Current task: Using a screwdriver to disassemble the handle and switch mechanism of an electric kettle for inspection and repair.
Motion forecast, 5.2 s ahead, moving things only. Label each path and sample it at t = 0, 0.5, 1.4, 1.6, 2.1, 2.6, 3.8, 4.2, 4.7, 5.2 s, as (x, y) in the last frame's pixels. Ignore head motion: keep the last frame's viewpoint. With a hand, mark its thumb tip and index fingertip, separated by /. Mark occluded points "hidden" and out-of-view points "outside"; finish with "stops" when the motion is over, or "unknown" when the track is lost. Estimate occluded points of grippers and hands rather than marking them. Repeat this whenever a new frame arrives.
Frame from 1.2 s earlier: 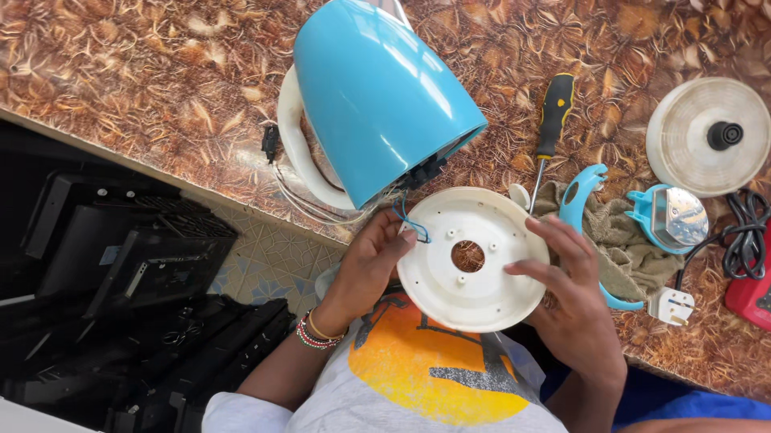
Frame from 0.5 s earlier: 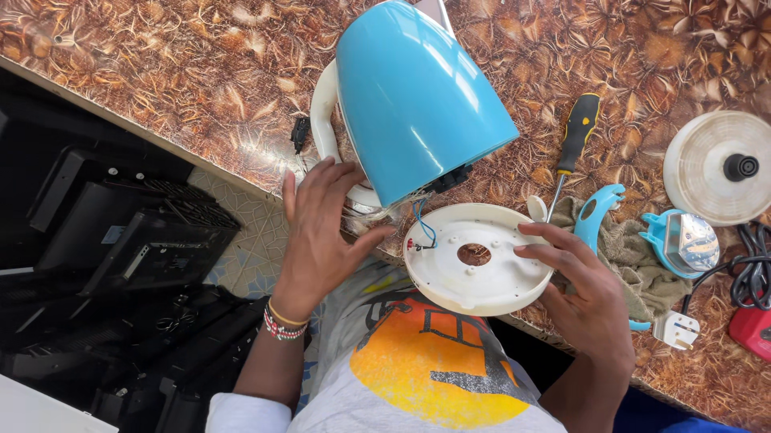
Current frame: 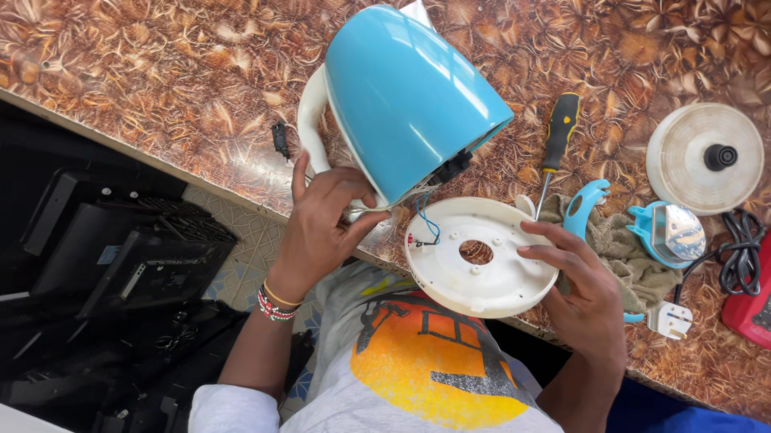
blue electric kettle with white handle: (407, 102) (407, 102) (407, 102) (407, 102) (407, 102) (407, 102) (442, 110) (441, 111) (438, 112) (433, 114)
white round kettle bottom cover with center hole: (481, 256) (469, 255) (468, 259) (449, 253) (467, 214) (466, 191) (507, 193) (507, 199) (492, 197) (501, 184)
left hand: (386, 219)/(370, 212) (376, 214)/(366, 213) (401, 273)/(405, 259) (403, 271)/(404, 252) (315, 234)/(336, 216) (327, 226)/(358, 213) (452, 203)/(426, 147) (470, 218)/(433, 151) (447, 198)/(416, 157) (476, 248)/(436, 161)
right hand: (537, 273)/(522, 261) (511, 273)/(511, 260) (508, 273)/(530, 249) (495, 268)/(517, 215) (503, 219)/(506, 187) (506, 205)/(523, 156) (524, 227)/(514, 202) (518, 231)/(506, 210) (500, 228)/(492, 207) (500, 211)/(504, 178)

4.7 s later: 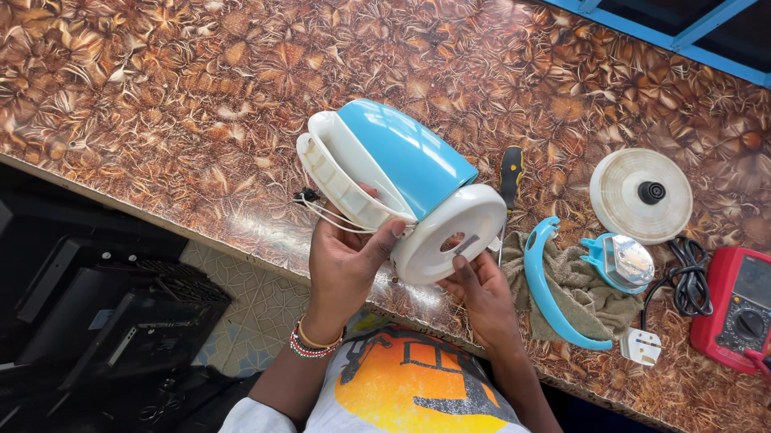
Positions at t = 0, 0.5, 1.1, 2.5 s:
blue electric kettle with white handle: (392, 166) (385, 168) (400, 177) (396, 198)
white round kettle bottom cover with center hole: (452, 236) (452, 222) (462, 220) (458, 241)
left hand: (399, 234)/(374, 203) (428, 276)/(386, 204) (453, 277)/(409, 183) (450, 290)/(371, 178)
right hand: (460, 262)/(454, 245) (460, 247)/(463, 220) (467, 242)/(471, 210) (494, 244)/(488, 219)

